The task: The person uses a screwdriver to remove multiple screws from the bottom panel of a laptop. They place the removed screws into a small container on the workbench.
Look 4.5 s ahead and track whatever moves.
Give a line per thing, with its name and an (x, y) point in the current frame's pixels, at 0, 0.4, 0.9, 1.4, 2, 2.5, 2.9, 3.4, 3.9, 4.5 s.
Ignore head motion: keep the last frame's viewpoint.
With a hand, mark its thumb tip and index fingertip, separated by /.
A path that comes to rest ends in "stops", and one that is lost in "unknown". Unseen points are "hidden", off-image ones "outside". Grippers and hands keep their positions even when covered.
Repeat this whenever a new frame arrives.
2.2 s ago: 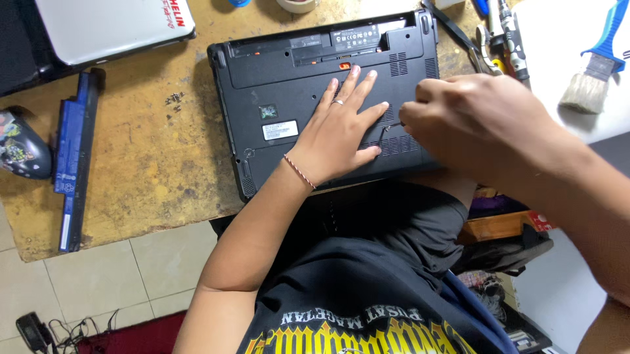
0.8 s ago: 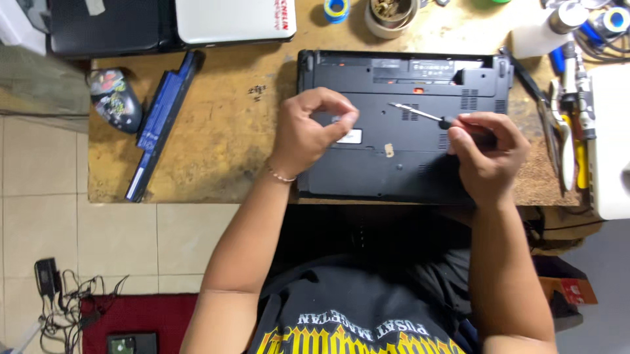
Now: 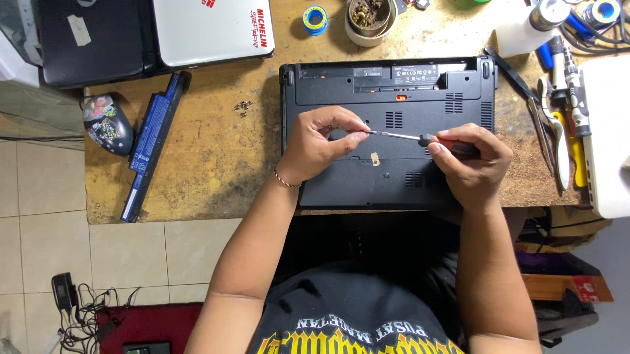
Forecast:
screwdriver with red and black handle: (426, 141) (449, 122) (427, 119) (401, 106) (373, 114) (375, 110) (377, 107) (375, 116) (369, 121) (380, 104)
left hand: (366, 138)/(366, 128) (349, 129)/(362, 133) (338, 128)/(354, 111) (344, 135)/(358, 127) (353, 132)/(350, 126) (363, 120)/(364, 84) (380, 113)/(366, 34) (344, 115)/(364, 109) (351, 125)/(363, 120) (388, 112)/(362, 47)
right hand: (427, 140)/(439, 135) (461, 126)/(478, 124) (441, 122)/(449, 112) (414, 105)/(424, 100) (386, 116)/(406, 102) (360, 114)/(404, 97) (368, 123)/(386, 83) (377, 104)/(420, 105) (378, 118)/(376, 99) (358, 112)/(390, 85)

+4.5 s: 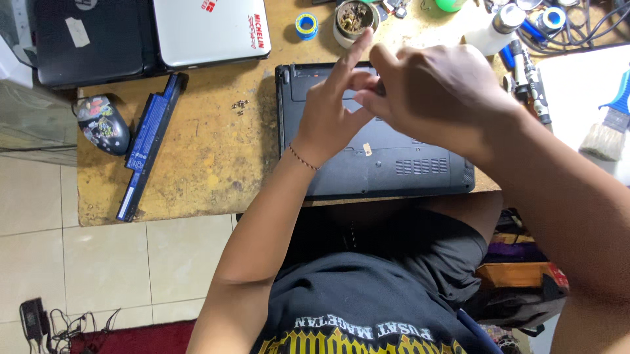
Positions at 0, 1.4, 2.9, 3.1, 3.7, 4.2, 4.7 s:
left hand: (386, 97)/(363, 36) (397, 100)/(395, 16) (388, 101)/(394, 77) (388, 102)/(396, 88) (389, 104)/(381, 111) (387, 103)/(382, 112) (380, 104)/(387, 92)
right hand: (359, 96)/(386, 73) (373, 75)/(404, 52) (361, 88)/(418, 84) (369, 84)/(422, 86) (362, 80)/(422, 94) (360, 85)/(419, 93) (366, 111)/(388, 85)

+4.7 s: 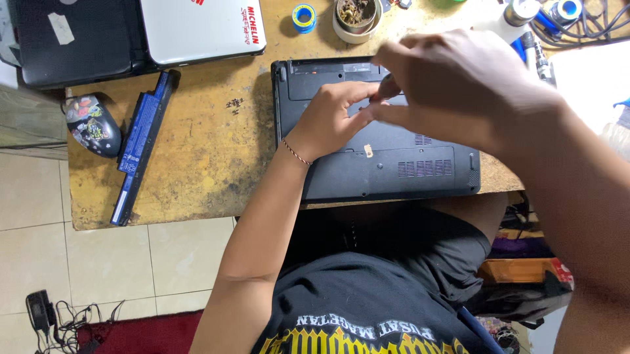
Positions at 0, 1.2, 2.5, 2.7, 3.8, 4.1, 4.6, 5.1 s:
screwdriver with red and black handle: (385, 90) (396, 112) (402, 124) (401, 124) (535, 120) (507, 125) (517, 117) (515, 109)
left hand: (382, 106)/(389, 91) (226, 118)/(231, 114) (224, 118)/(230, 119) (229, 111)/(231, 112) (405, 121)/(400, 118) (455, 124)/(455, 116) (457, 105)/(457, 98) (455, 110)/(455, 105)
right hand: (367, 114)/(390, 86) (406, 114)/(408, 109) (413, 127)/(418, 122) (412, 127)/(417, 121) (560, 130)/(572, 122) (530, 131)/(543, 123) (543, 120)/(553, 114) (532, 113)/(545, 105)

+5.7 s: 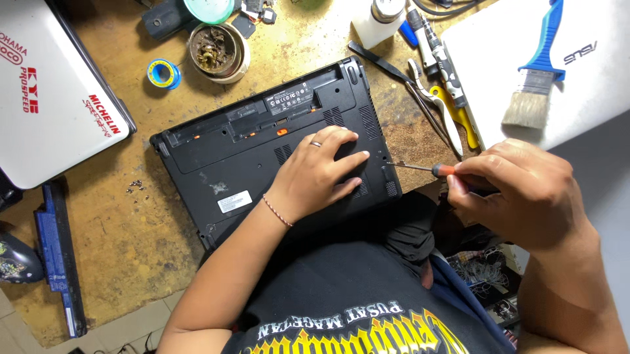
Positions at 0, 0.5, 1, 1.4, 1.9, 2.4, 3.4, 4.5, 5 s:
screwdriver with red and black handle: (438, 170) (415, 168) (403, 175) (406, 173) (406, 174) (409, 176) (414, 172) (405, 169) (329, 155)
left hand: (355, 177)/(363, 156) (353, 185)/(371, 160) (358, 181)/(367, 156) (357, 181)/(365, 158) (406, 174)/(409, 128) (417, 175)/(426, 128) (427, 185)/(445, 129) (342, 203)/(345, 158) (145, 226)/(139, 222)
right hand: (447, 171)/(452, 171) (426, 170)/(437, 174) (403, 184)/(436, 182) (401, 189)/(427, 163) (395, 193)/(416, 153) (427, 186)/(405, 156) (425, 159)/(444, 148) (404, 170)/(439, 176) (341, 165)/(352, 160)

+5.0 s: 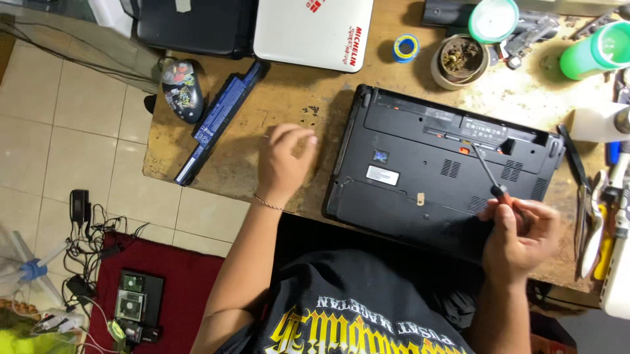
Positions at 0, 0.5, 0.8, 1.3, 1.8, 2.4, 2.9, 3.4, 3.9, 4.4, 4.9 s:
screwdriver with red and black handle: (498, 191) (468, 184) (467, 182) (487, 188) (470, 196) (469, 197) (469, 146) (388, 76) (380, 72) (343, 78) (363, 40)
left hand: (314, 139)/(311, 133) (301, 109)/(305, 103) (303, 107)/(302, 107) (408, 152)/(408, 160) (420, 169)/(420, 168) (421, 169)/(419, 168) (371, 124)/(371, 110) (361, 109)/(359, 91) (360, 108)/(357, 94) (378, 91)/(354, 26) (385, 67)/outside
right hand: (504, 205)/(520, 208) (477, 196)/(490, 198) (477, 194)/(492, 195) (501, 202)/(513, 202) (474, 201)/(494, 204) (475, 204)/(495, 207) (470, 150)/(501, 149) (398, 71)/(406, 57) (391, 72)/(393, 56) (359, 79)/(365, 58) (363, 54)/(389, 41)

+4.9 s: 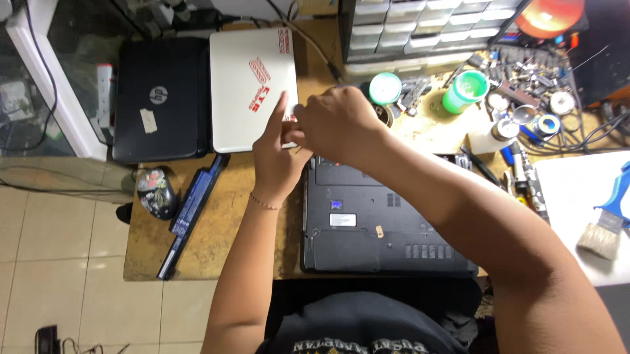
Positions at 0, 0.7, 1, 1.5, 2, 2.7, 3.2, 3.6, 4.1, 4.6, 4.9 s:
screwdriver with red and black handle: (293, 126) hidden hidden hidden hidden hidden hidden hidden (367, 163) (382, 171) (382, 174)
left hand: (315, 139)/(280, 93) (309, 141)/(284, 102) (309, 137)/(271, 92) (306, 138)/(287, 102) (307, 137)/(286, 107) (318, 142)/(296, 111) (318, 149)/(296, 110) (276, 151)/(278, 149) (269, 182)/(273, 178) (300, 172)/(302, 169) (329, 174)/(332, 178)
right hand: (295, 135)/(312, 122) (298, 132)/(313, 132) (294, 129)/(299, 131) (291, 130)/(305, 128) (304, 131)/(307, 137) (306, 131)/(307, 133) (308, 134)/(306, 133) (316, 138)/(321, 138) (377, 167)/(380, 156) (396, 171)/(398, 164) (394, 174)/(397, 166)

